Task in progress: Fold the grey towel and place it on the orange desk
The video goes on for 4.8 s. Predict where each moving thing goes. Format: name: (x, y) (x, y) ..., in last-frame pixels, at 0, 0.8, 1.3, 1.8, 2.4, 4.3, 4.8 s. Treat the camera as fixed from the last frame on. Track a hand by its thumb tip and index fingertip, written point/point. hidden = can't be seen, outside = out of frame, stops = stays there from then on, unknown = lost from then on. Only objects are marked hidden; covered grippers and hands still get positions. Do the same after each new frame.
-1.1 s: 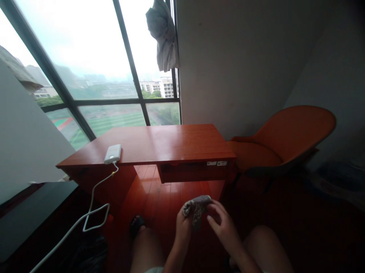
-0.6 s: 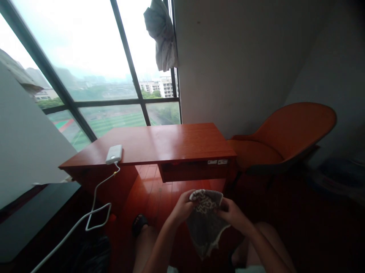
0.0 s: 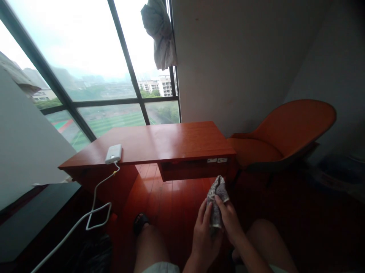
grey patterned towel: (217, 202) (209, 221) (212, 200) (213, 203) (204, 223) (193, 137) (192, 133)
left hand: (219, 229)/(211, 204) (184, 200)/(188, 201) (204, 200)/(205, 198) (200, 200)/(203, 196) (196, 200)/(200, 199) (181, 112)/(178, 115) (182, 114)/(182, 117)
right hand: (216, 196)/(213, 193) (230, 196)/(229, 194) (207, 203)/(205, 198) (203, 207)/(200, 201) (213, 212)/(206, 205) (199, 107)/(202, 109) (198, 109)/(200, 110)

